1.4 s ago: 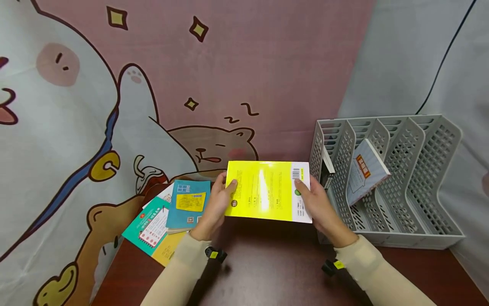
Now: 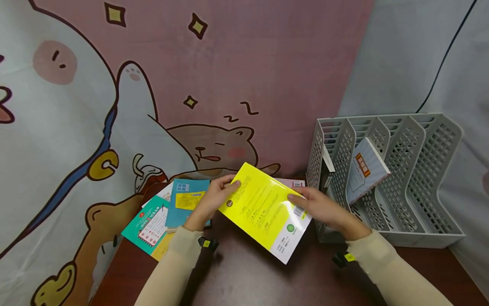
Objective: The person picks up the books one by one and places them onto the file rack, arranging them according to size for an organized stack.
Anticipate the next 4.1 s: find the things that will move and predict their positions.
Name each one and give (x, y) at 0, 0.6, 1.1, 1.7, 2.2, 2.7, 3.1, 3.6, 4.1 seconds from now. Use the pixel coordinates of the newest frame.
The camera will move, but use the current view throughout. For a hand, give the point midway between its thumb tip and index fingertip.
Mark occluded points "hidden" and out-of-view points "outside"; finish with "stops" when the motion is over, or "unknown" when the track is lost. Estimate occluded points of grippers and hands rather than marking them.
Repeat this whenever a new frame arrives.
yellow book: (266, 211) (262, 185) (262, 184) (262, 187) (270, 198) (272, 200) (281, 193) (309, 185) (340, 186)
left hand: (243, 179) (241, 170) (246, 170) (247, 173) (258, 177) (261, 179) (265, 185) (268, 195) (283, 203)
right hand: (288, 198) (290, 186) (286, 192) (284, 189) (291, 163) (291, 164) (303, 161) (333, 156) (366, 160)

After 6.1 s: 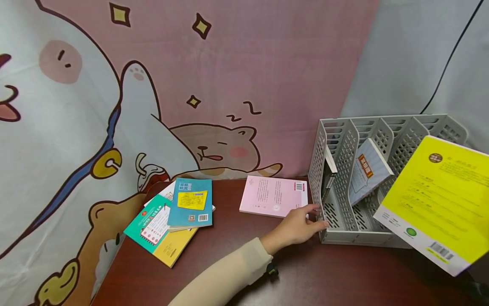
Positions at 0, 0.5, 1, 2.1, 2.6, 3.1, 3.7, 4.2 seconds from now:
yellow book: hidden hidden hidden (417, 164) (410, 170) (401, 166) (394, 170) (392, 172)

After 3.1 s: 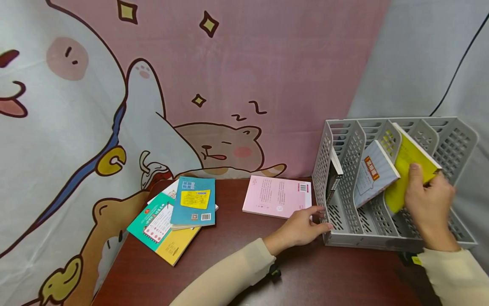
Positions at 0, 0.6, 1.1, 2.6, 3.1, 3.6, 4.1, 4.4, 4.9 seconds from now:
yellow book: (409, 169) (401, 173) (399, 174) (415, 172) stops
left hand: (333, 219) (333, 219) (333, 219) (325, 213) (306, 199) (278, 188) (265, 187) (262, 187) (256, 187)
right hand: (421, 167) (409, 174) (409, 177) (381, 184) (314, 200) (296, 198) (299, 200) stops

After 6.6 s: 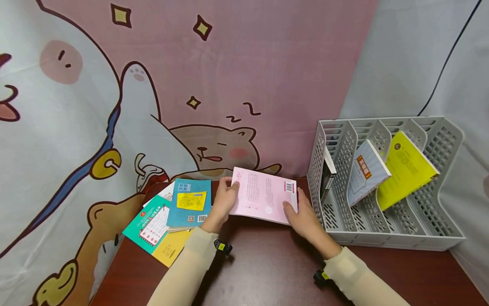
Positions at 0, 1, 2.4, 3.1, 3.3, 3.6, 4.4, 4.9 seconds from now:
pink book: (264, 196) (271, 192) (271, 193) (269, 212) (271, 205) (265, 194) (268, 179) (268, 184)
left hand: (238, 182) (242, 178) (244, 179) (249, 184) (245, 177) (242, 169) (257, 176) (258, 178)
right hand: (296, 195) (301, 180) (304, 181) (287, 202) (288, 199) (287, 192) (289, 187) (289, 181)

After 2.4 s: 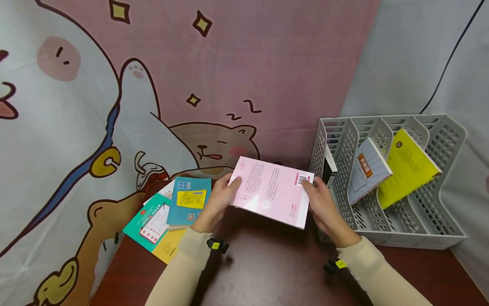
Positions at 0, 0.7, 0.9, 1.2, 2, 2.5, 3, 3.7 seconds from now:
pink book: (271, 191) (270, 210) (271, 204) (265, 193) (269, 177) (269, 182) (276, 199) (297, 190)
left hand: (244, 177) (250, 182) (245, 175) (242, 168) (258, 174) (258, 176) (266, 188) (270, 192)
right hand: (305, 180) (288, 201) (289, 197) (287, 191) (290, 186) (289, 180) (298, 169) (316, 170)

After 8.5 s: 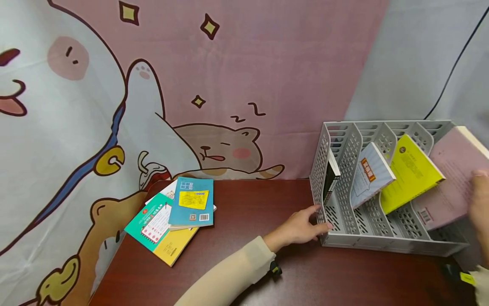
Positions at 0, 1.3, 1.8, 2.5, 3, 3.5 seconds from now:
pink book: (454, 179) hidden hidden (437, 178) stops
left hand: (330, 217) (330, 217) (330, 217) (328, 216) (315, 209) (284, 199)

